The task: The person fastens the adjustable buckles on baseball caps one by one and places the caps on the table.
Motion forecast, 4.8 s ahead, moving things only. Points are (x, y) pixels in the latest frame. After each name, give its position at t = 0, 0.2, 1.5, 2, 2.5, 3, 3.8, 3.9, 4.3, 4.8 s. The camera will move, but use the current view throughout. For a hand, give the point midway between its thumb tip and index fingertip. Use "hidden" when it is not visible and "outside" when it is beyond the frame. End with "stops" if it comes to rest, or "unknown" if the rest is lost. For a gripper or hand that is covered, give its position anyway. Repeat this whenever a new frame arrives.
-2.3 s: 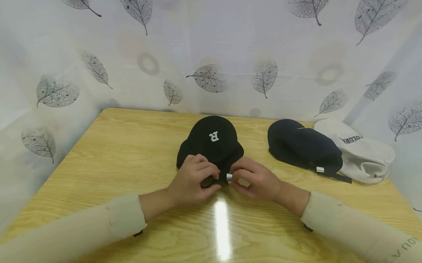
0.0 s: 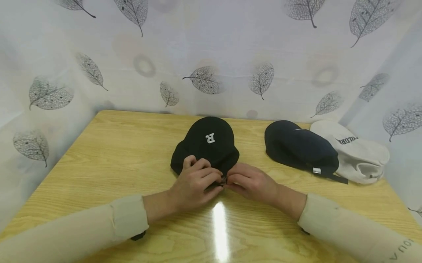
right hand: (226, 187) (226, 187) (227, 184) (228, 185) (233, 182) (228, 184) (229, 185) (230, 185) (232, 184) (234, 183)

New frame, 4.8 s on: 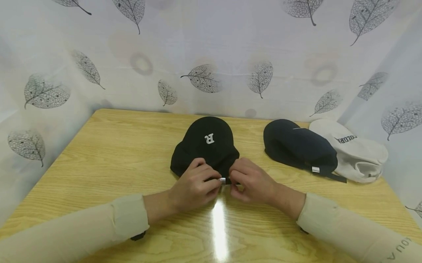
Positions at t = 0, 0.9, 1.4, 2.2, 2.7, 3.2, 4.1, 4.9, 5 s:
left hand: (219, 182) (219, 183) (219, 182) (219, 179) (219, 178) (217, 177) (214, 175) stops
right hand: (233, 182) (226, 185) (227, 184) (232, 181) (235, 180) (238, 177) (240, 174) (235, 169) (233, 171)

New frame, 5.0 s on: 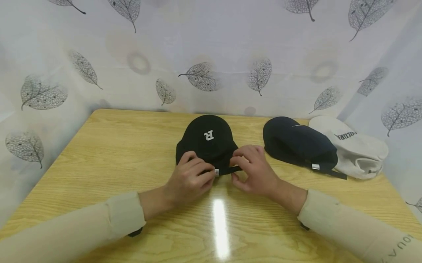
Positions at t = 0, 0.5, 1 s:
left hand: (214, 173) (221, 173) (227, 175)
right hand: (233, 169) (225, 177) (228, 174)

